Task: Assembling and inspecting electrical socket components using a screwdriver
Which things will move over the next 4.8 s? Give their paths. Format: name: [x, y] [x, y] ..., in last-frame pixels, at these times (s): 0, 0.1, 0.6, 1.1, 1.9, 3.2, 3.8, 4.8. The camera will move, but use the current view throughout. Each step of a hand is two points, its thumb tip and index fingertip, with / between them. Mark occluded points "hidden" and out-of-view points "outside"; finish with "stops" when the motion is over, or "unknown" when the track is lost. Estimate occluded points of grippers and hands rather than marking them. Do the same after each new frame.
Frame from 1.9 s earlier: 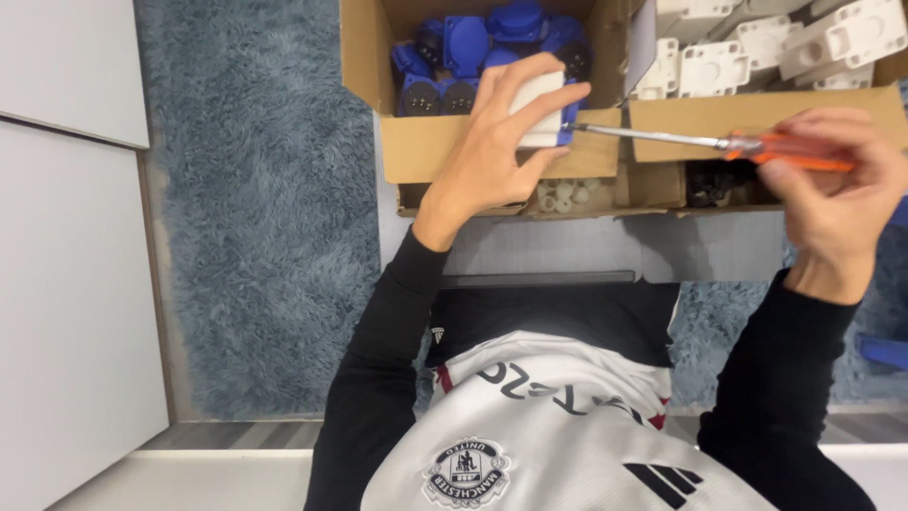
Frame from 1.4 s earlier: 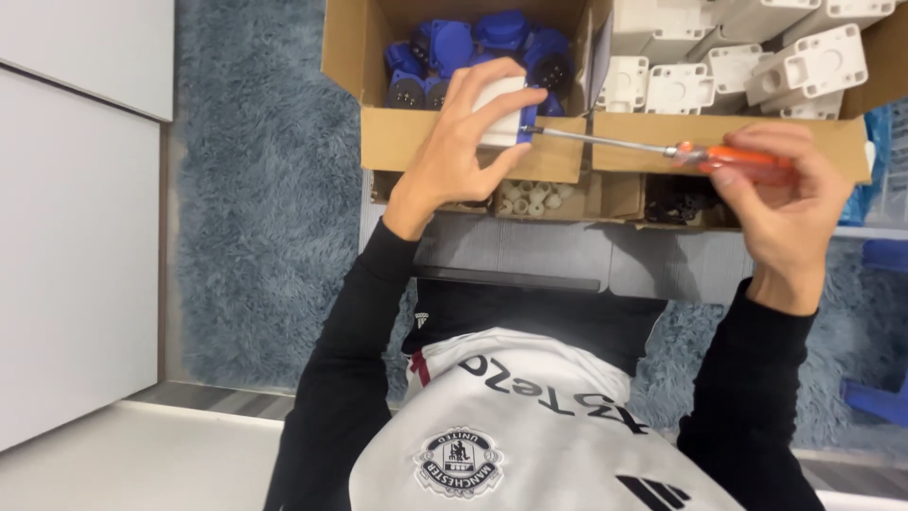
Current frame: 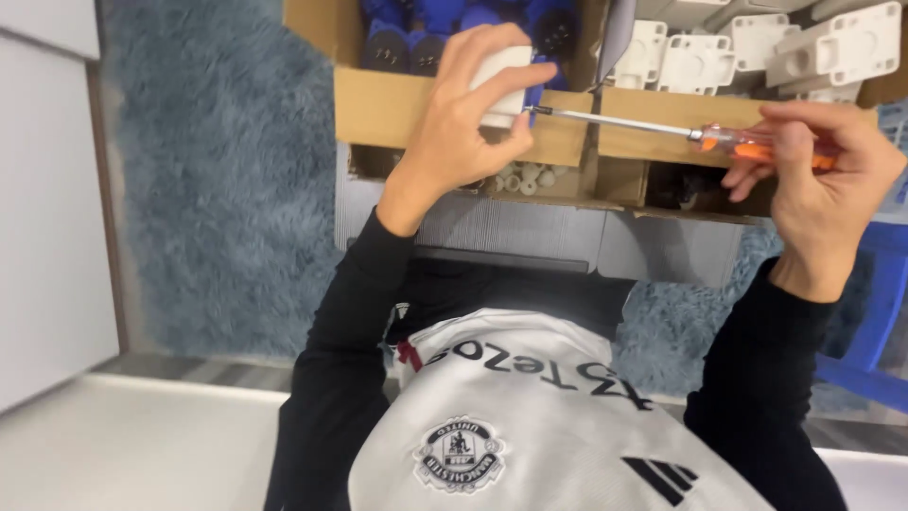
white socket with blue lid: [506, 87] [503, 85] [504, 78] [507, 71] [495, 89] [449, 90] [518, 60] [524, 72]
orange-handled screwdriver: [692, 135] [689, 128] [679, 132] [684, 122] [701, 133] [694, 159] [704, 129] [681, 134]
left hand: [523, 108]/[546, 72] [523, 110]/[544, 73] [522, 100]/[545, 64] [526, 99]/[548, 64] [530, 101]/[549, 86] [484, 115]/[495, 64] [545, 102]/[539, 69] [543, 102]/[558, 79]
right hand: [775, 116]/[768, 105] [762, 111]/[770, 102] [757, 117]/[745, 113] [747, 128]/[747, 114] [765, 159]/[778, 133] [753, 196]/[753, 175] [790, 153]/[789, 142] [745, 147]/[744, 142]

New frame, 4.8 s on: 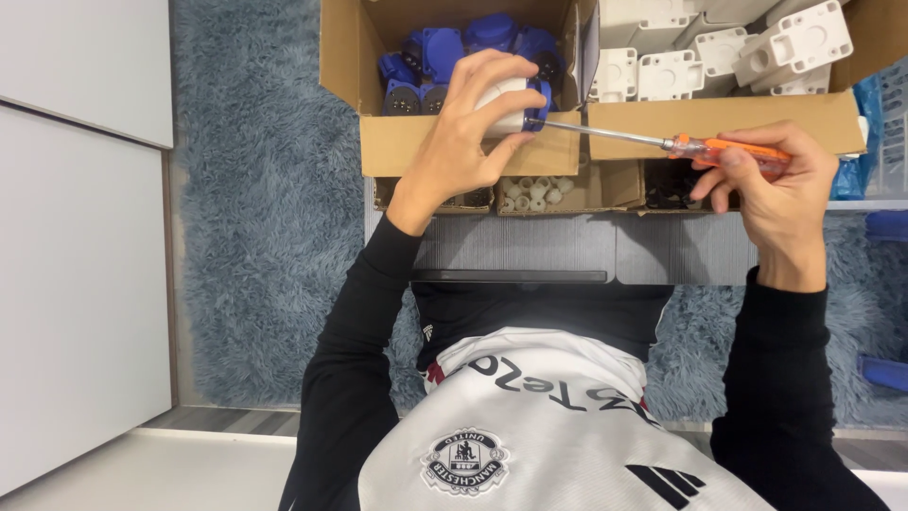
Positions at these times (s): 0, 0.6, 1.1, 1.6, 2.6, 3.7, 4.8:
right hand: [727, 145]/[726, 142] [743, 142]/[728, 127] [712, 153]/[728, 131] [725, 126]/[716, 131] [722, 148]/[742, 122] [726, 130]/[724, 130] [731, 125]/[727, 119]

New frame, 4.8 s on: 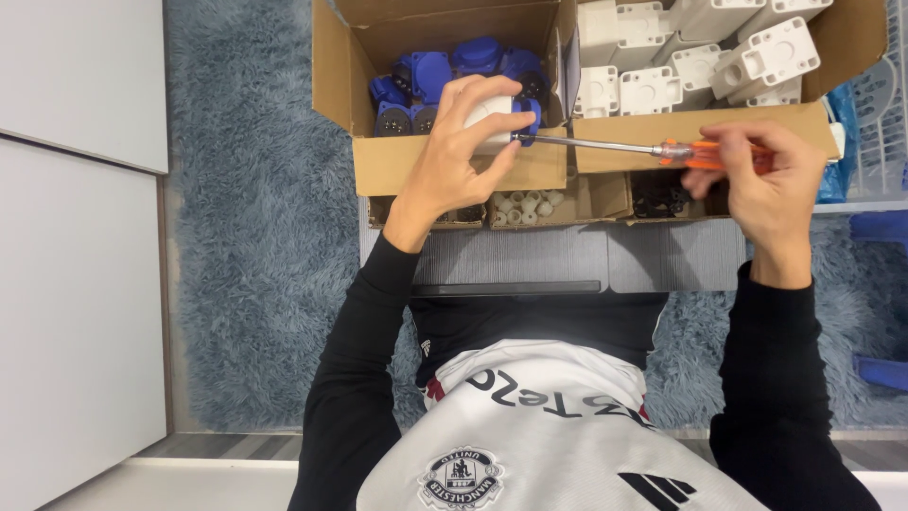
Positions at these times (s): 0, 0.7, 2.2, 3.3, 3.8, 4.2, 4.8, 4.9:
white socket with blue lid: [501, 124] [501, 124] [501, 126] [458, 159] [396, 193] [422, 142] [498, 129] [498, 131]
orange-handled screwdriver: [655, 150] [655, 151] [657, 153] [681, 167] [680, 180] [684, 171] [681, 165] [676, 165]
left hand: [516, 140]/[531, 123] [513, 139]/[529, 121] [513, 140]/[530, 125] [496, 154]/[495, 155] [435, 191]/[421, 196] [465, 180]/[460, 136] [531, 164]/[527, 119] [528, 161]/[525, 119]
right hand: [711, 137]/[707, 131] [722, 134]/[705, 137] [723, 138]/[709, 140] [745, 187]/[753, 174] [741, 200]/[749, 188] [742, 192]/[749, 175] [756, 173]/[761, 163] [753, 172]/[756, 161]

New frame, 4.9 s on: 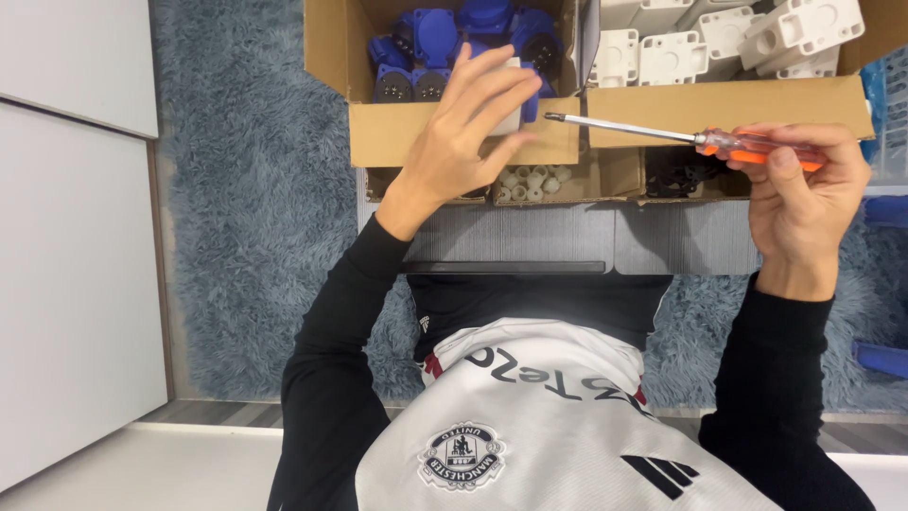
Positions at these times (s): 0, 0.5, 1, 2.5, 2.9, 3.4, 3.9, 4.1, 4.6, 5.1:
orange-handled screwdriver: [695, 139] [677, 137] [670, 129] [668, 132] [668, 137] stops
left hand: [536, 131]/[535, 83] [529, 131]/[531, 92] [530, 132]/[535, 95] [530, 131]/[538, 101] [528, 130]/[536, 105] [529, 129]/[535, 105] [523, 127]/[532, 106] stops
right hand: [778, 148]/[782, 137] [761, 143]/[766, 132] [751, 131]/[747, 120] [729, 138]/[727, 119] [717, 152]/[737, 131] [718, 137]/[729, 130] [733, 125]/[724, 131] [716, 144]/[737, 129] [724, 134]/[733, 125] [731, 125]/[728, 126]

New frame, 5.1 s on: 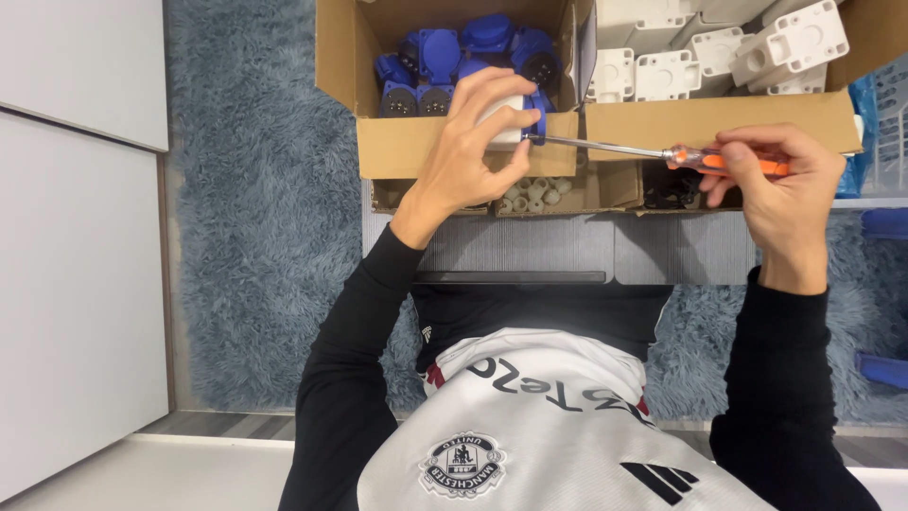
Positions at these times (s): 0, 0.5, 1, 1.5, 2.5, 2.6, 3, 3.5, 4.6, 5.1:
white socket with blue lid: [511, 119] [511, 117] [510, 120] [510, 118] [572, 137] [579, 137] [611, 135] [583, 140] [547, 147] [498, 155]
orange-handled screwdriver: [665, 155] [666, 147] [665, 150] [665, 151] [726, 183] [729, 184] [747, 186] [742, 176] [738, 171] [704, 185]
left hand: [525, 139]/[534, 122] [520, 139]/[532, 122] [518, 142]/[531, 126] [520, 139]/[530, 125] [580, 165]/[600, 147] [588, 164]/[608, 148] [615, 158]/[629, 147] [593, 165]/[609, 148] [566, 167]/[574, 152] [520, 168]/[516, 163]
right hand: [726, 140]/[722, 141] [715, 151]/[719, 128] [711, 153]/[725, 134] [737, 126]/[723, 137] [782, 193]/[805, 172] [787, 195]/[813, 173] [819, 181]/[810, 170] [798, 181]/[817, 156] [797, 175]/[816, 153] [766, 195]/[786, 171]

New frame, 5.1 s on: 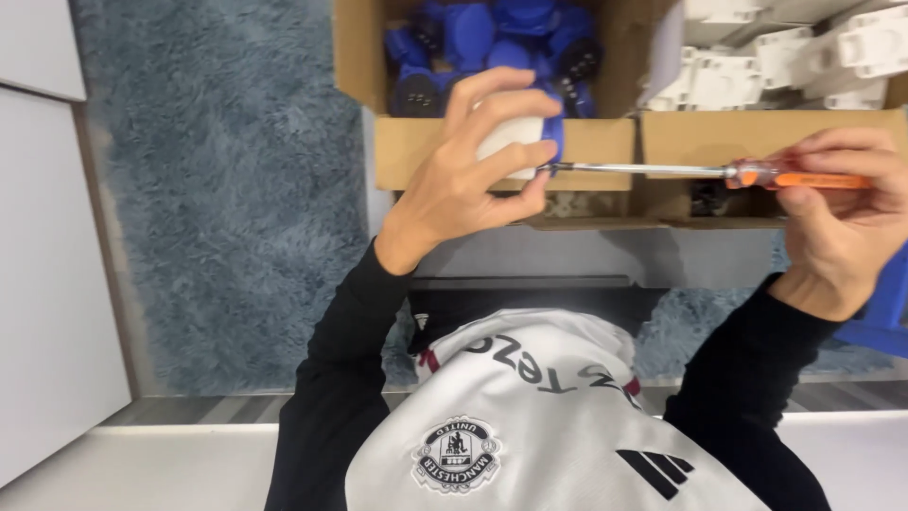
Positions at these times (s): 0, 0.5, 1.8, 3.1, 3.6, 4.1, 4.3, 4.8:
white socket with blue lid: [521, 143] [519, 125] [523, 125] [425, 181] [437, 142] [469, 175] [501, 191] [600, 179]
orange-handled screwdriver: [724, 172] [714, 159] [705, 171] [599, 266] [560, 259] [557, 254] [559, 254] [612, 231]
left hand: [544, 158]/[546, 157] [547, 156]/[542, 145] [542, 148]/[541, 146] [466, 181]/[474, 190] [463, 190]/[441, 120] [416, 201]/[481, 121] [518, 257]/[494, 136] [623, 214]/[614, 128]
right hand: [791, 190]/[813, 163] [776, 176]/[796, 157] [766, 188]/[786, 170] [635, 275]/[638, 260] [589, 277]/[592, 264] [578, 266]/[577, 259] [589, 273]/[584, 270] [604, 255]/[646, 134]

